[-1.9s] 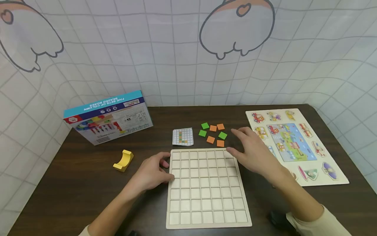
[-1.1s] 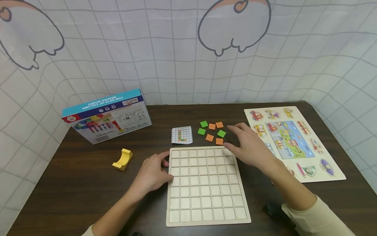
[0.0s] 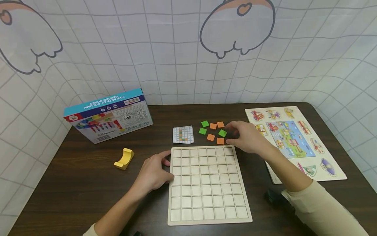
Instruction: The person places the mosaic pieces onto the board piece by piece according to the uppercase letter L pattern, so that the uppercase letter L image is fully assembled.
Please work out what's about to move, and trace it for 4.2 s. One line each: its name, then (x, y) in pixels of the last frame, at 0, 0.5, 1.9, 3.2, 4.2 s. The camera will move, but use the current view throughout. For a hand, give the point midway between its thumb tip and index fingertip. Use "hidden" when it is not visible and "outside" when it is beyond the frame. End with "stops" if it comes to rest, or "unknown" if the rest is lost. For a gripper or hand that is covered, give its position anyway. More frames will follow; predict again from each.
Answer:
right hand: (224, 134) (220, 139) (218, 140) (218, 139) (214, 141)

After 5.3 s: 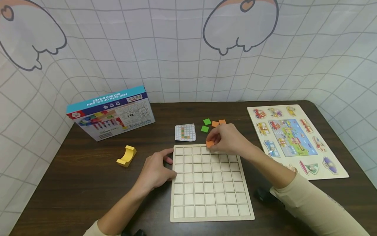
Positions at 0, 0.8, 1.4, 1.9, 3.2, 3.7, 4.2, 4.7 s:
orange square mosaic tile: (210, 144) (203, 151) (199, 156) (198, 158) stops
right hand: (208, 145) (202, 151) (198, 155) (197, 157) (196, 158) (196, 158) (196, 157) (197, 155)

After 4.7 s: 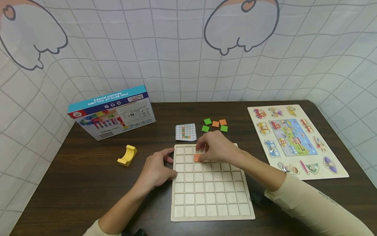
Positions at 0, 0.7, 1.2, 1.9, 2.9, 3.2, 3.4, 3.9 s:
right hand: (198, 154) (199, 149) (203, 144) (208, 138) (216, 126) (218, 125) (220, 124) (222, 125)

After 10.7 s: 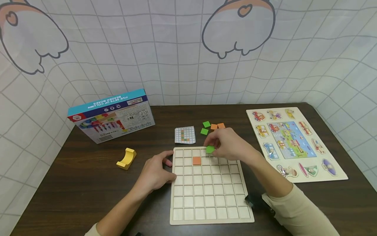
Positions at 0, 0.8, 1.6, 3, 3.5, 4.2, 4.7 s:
green square mosaic tile: (210, 149) (203, 156) (200, 161) (198, 169) stops
right hand: (208, 150) (202, 156) (200, 161) (198, 168) stops

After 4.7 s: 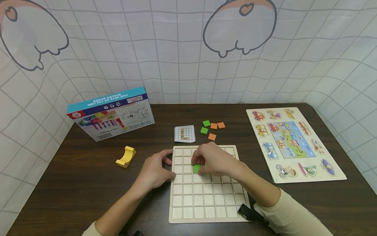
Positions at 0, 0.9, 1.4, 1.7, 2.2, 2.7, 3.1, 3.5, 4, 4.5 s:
right hand: (196, 168) (197, 164) (199, 160) (200, 158) (202, 154) (204, 149) (206, 146) (207, 142) (210, 139) (210, 136)

